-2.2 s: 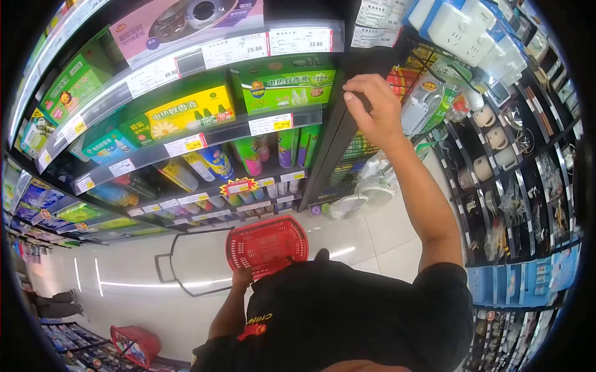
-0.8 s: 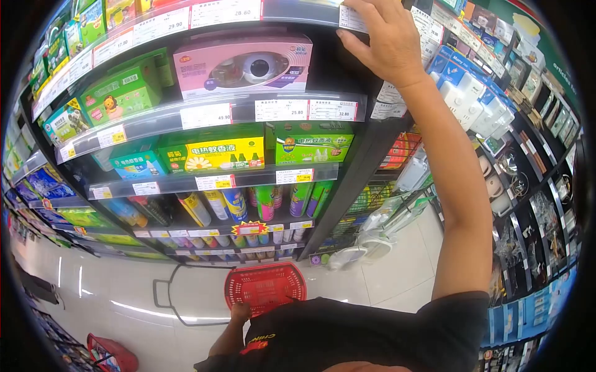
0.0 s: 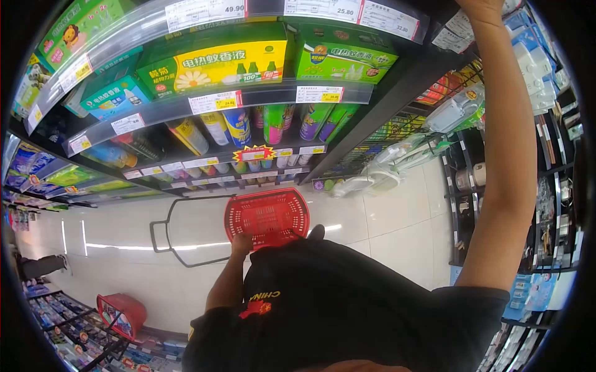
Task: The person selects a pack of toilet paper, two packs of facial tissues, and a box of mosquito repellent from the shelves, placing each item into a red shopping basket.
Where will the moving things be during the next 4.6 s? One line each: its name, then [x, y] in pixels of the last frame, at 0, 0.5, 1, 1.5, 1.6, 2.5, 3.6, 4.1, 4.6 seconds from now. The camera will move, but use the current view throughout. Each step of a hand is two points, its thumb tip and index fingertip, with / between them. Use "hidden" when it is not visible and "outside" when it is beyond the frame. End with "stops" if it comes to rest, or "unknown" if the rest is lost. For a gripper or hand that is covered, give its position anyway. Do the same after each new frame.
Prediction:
left hand: [251, 236]/[250, 240] [244, 240]/[241, 240] [262, 232]/[263, 238] [243, 246]/[246, 249] [235, 246]/[238, 249] [156, 249]/[152, 254] [159, 240]/[153, 245] stops

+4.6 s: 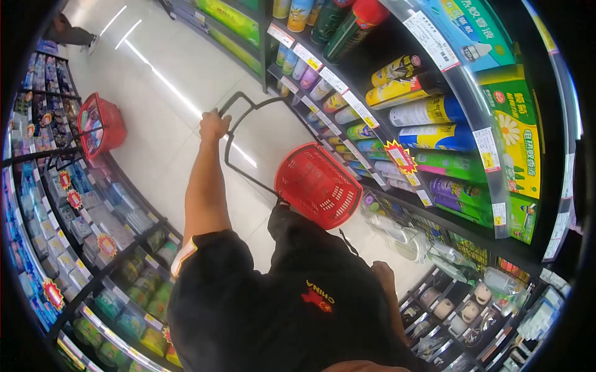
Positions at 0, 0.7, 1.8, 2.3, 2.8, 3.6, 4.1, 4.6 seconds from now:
red wheeled shopping basket with long black handle: [318, 185] [343, 210] [268, 226] [254, 192] [245, 137] [249, 106] [245, 88] [204, 70]
left hand: [228, 116]/[216, 114] [284, 163]/[274, 172] [221, 248]/[224, 245] [199, 235]/[216, 237] [276, 199]/[290, 201] [242, 192]/[253, 197] [241, 188]/[247, 196] [196, 155]/[201, 162]
right hand: [374, 266]/[373, 263] [378, 256]/[377, 255] [385, 234]/[381, 233] [382, 236]/[382, 235] [332, 204]/[329, 201] [322, 154]/[319, 147] [312, 131]/[316, 134] [279, 100]/[284, 102]

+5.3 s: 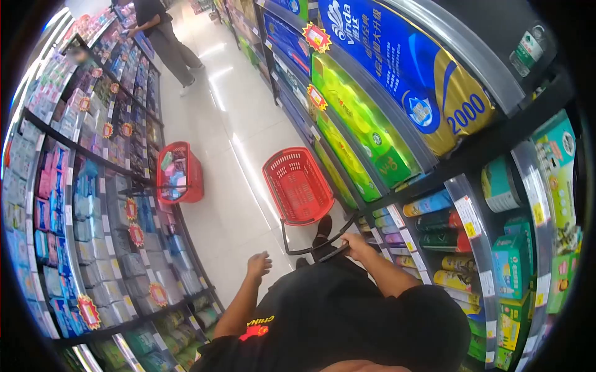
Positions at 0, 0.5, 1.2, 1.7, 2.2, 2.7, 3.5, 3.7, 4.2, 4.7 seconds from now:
red wheeled shopping basket with long black handle: [297, 185] [281, 161] [268, 141] [259, 129] [259, 127] [258, 121] stops
left hand: [266, 253]/[269, 257] [309, 207]/[303, 205] [285, 162]/[276, 165] [267, 160]/[257, 162] [273, 152]/[257, 160] [281, 110]/[273, 119] [316, 55]/[319, 59] [315, 56]/[318, 61] [318, 59]/[321, 61] [316, 54]/[317, 56]
right hand: [341, 236]/[343, 240] [324, 186]/[326, 190] [296, 147]/[296, 152] [318, 180]/[316, 185] [337, 180]/[335, 184] [340, 185]/[338, 188] [385, 167]/[384, 170] [390, 167]/[390, 172] [395, 168]/[396, 175] [390, 161]/[393, 164]

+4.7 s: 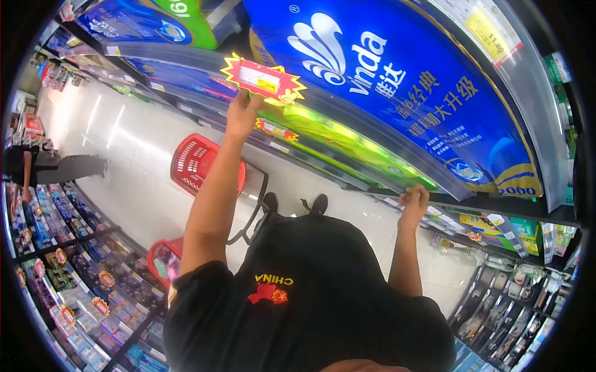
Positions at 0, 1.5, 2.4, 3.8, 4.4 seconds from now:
green 12-roll toilet paper pack: [346, 143] [346, 143] [351, 149] [334, 162] [332, 158]
left hand: [261, 95]/[259, 93] [255, 92]/[252, 87] [252, 90]/[248, 89] [230, 132]/[234, 131] [233, 133]/[237, 134]
right hand: [416, 188]/[417, 184] [415, 184]/[421, 180] [429, 188]/[433, 187] [426, 208]/[411, 198] [418, 206]/[406, 198]

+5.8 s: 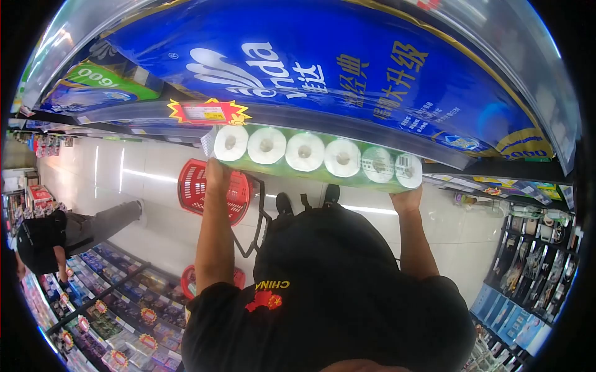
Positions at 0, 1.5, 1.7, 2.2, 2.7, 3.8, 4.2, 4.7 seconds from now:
green 12-roll toilet paper pack: [315, 158] [314, 166] [313, 168] [303, 181] stops
left hand: [223, 153]/[230, 142] [210, 175]/[215, 163] [207, 176]/[210, 164] [191, 196]/[196, 180] unknown
right hand: [410, 173]/[402, 164] [402, 191]/[406, 178] [400, 196]/[406, 185] [410, 193]/[394, 188] [412, 184]/[396, 177] stops

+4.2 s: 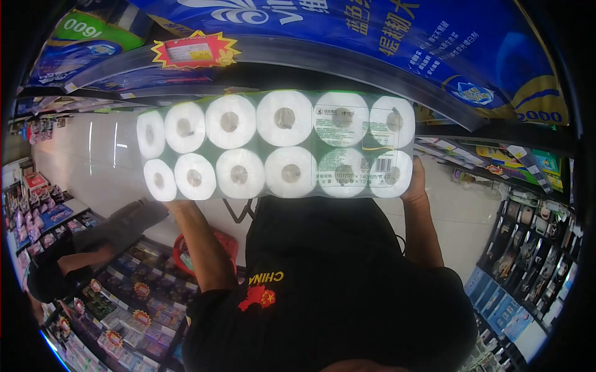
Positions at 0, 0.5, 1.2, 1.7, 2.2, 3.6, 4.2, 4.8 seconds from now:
green 12-roll toilet paper pack: [276, 146] [277, 145] [278, 143] [279, 143] [281, 143] [271, 122] [280, 122] [297, 92]
right hand: [410, 155]/[392, 141] [409, 155]/[391, 141] [410, 155]/[390, 142] [411, 153]/[390, 142] [407, 155]/[390, 145] [390, 167]/[401, 152] [401, 159]/[412, 137] [438, 127]/[419, 122]

